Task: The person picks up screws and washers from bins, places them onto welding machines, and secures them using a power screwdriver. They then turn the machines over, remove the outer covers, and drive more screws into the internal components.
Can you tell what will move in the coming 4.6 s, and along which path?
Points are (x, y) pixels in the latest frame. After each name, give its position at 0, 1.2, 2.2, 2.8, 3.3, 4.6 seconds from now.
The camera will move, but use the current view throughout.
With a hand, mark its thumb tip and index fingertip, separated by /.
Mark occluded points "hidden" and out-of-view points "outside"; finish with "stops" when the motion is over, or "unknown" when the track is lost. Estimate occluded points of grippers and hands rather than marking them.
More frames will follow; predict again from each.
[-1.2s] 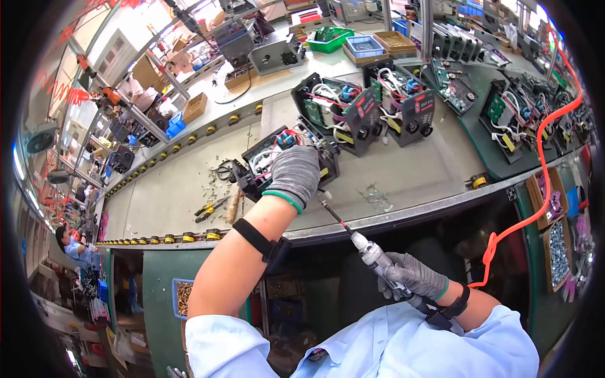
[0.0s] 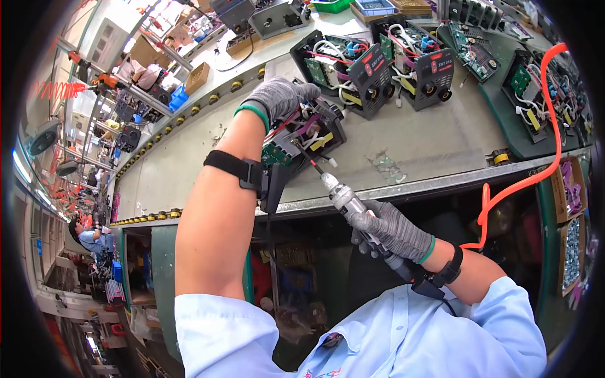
pneumatic screwdriver with orange hose: (363, 221) (357, 221) (346, 247) (345, 244) (345, 243) (349, 232)
left hand: (324, 99)/(293, 106) (325, 93)/(290, 99) (322, 100)/(283, 82) (328, 94)/(282, 85) (324, 93)/(288, 100) (296, 75)/(263, 69)
right hand: (350, 221)/(349, 221) (346, 224)/(343, 219) (340, 210)/(321, 235) (333, 226)/(329, 232) (344, 204)/(316, 226) (353, 195)/(323, 215)

